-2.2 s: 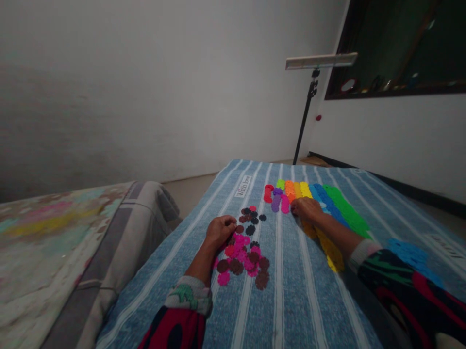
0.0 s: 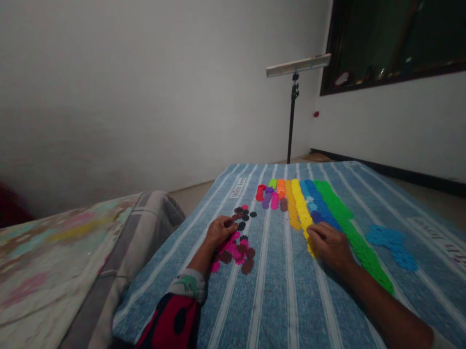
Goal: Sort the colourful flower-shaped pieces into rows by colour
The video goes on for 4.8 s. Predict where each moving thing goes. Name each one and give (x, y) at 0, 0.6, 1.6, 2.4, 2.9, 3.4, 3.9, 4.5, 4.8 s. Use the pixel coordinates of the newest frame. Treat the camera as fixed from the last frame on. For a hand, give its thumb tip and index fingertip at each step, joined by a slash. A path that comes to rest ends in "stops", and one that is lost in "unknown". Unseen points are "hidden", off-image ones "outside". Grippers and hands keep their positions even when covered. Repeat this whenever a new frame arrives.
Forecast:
brown flower-shaped piece: (234, 226) (232, 225) (259, 213) (282, 207) (282, 209) (282, 209) (282, 209) (282, 209) hidden
brown flower-shaped piece: (235, 217) (235, 217) (235, 217) (235, 217) (235, 217) (235, 216) (236, 210) (274, 209) (283, 207)
left hand: (237, 226)/(235, 223) (235, 225)/(235, 224) (258, 212)/(261, 213) (280, 207)/(283, 209) (237, 215)/(237, 215) (239, 219)/(235, 220) (237, 212)/(233, 214) (271, 210)/(270, 213) (279, 209)/(278, 212)
right hand: (309, 230)/(305, 235) (369, 212)/(367, 215) (360, 220)/(357, 223) stops

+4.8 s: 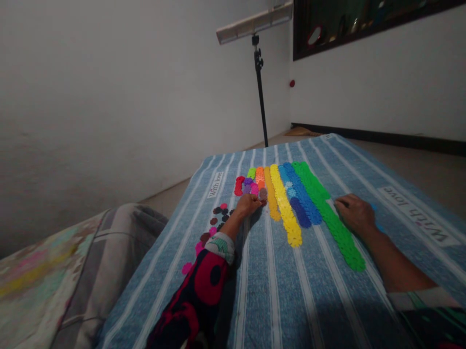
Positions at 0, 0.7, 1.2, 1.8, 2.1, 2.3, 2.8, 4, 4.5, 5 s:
brown flower-shaped piece: hidden hidden (214, 225) (251, 209) (258, 206) (263, 203) stops
brown flower-shaped piece: (217, 210) (217, 210) (217, 210) (217, 210) (217, 210) (217, 210) (217, 210) (214, 214) (233, 210) (255, 206)
left hand: (260, 203)/(259, 206) (219, 207)/(220, 208) (217, 224)/(214, 225) (248, 209)/(247, 211) unknown

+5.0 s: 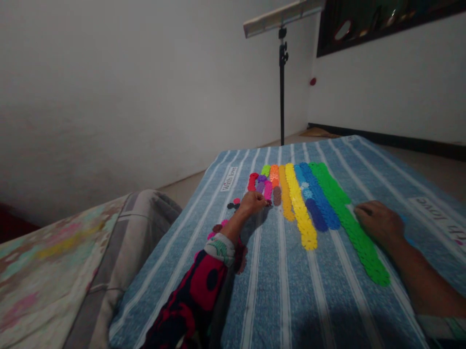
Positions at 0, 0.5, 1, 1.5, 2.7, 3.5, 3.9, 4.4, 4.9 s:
brown flower-shaped piece: (268, 203) (277, 201) (277, 203) (277, 203) (277, 203) hidden hidden hidden hidden
brown flower-shaped piece: hidden hidden hidden (218, 230) (229, 215) (276, 202) stops
left hand: (265, 204)/(266, 207) (275, 202)/(274, 203) (234, 205)/(236, 206) (219, 226)/(220, 226) (234, 219)/(231, 219) (273, 204)/(276, 203) (240, 207)/(242, 207) (219, 232)/(216, 229) (224, 230)/(214, 229)

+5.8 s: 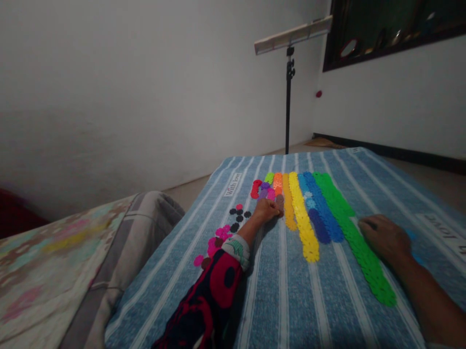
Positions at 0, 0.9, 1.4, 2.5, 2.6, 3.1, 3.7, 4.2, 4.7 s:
brown flower-shaped piece: hidden (219, 244) (219, 245) (277, 219) (281, 217) stops

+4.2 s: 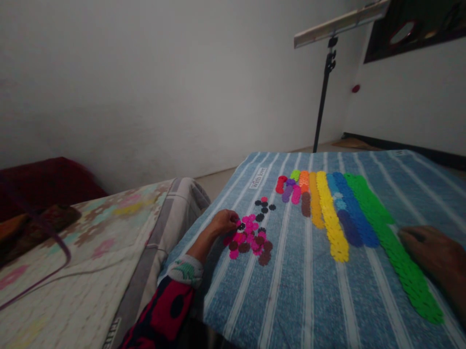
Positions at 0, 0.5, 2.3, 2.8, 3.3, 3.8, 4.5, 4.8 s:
magenta flower-shaped piece: (239, 222) (237, 219) (295, 199) (295, 199) (295, 199) (295, 199) hidden hidden
magenta flower-shaped piece: hidden hidden hidden hidden (246, 226) (248, 222) (291, 202) (294, 202)

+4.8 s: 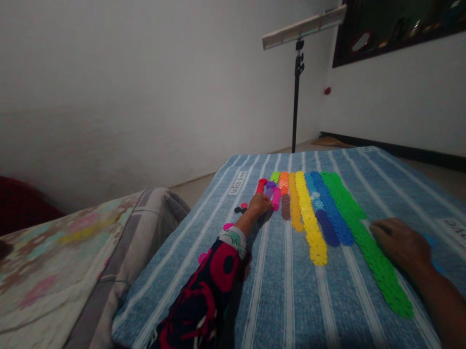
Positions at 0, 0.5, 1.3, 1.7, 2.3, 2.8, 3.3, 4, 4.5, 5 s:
magenta flower-shaped piece: hidden hidden (226, 229) (224, 226) (270, 210) (275, 208) (275, 208) (275, 208) hidden hidden
magenta flower-shaped piece: hidden hidden (233, 226) (233, 226) (233, 226) (233, 226) (233, 226) (233, 222) (272, 210) (274, 209)
left hand: (272, 207)/(271, 209) (247, 210)/(249, 211) (226, 232)/(227, 227) (224, 229)/(223, 229) (264, 211)/(269, 213) (267, 207)/(272, 208) (233, 219)/(237, 218) (233, 226)/(231, 222) (266, 212)/(267, 211) (252, 203)/(254, 201)

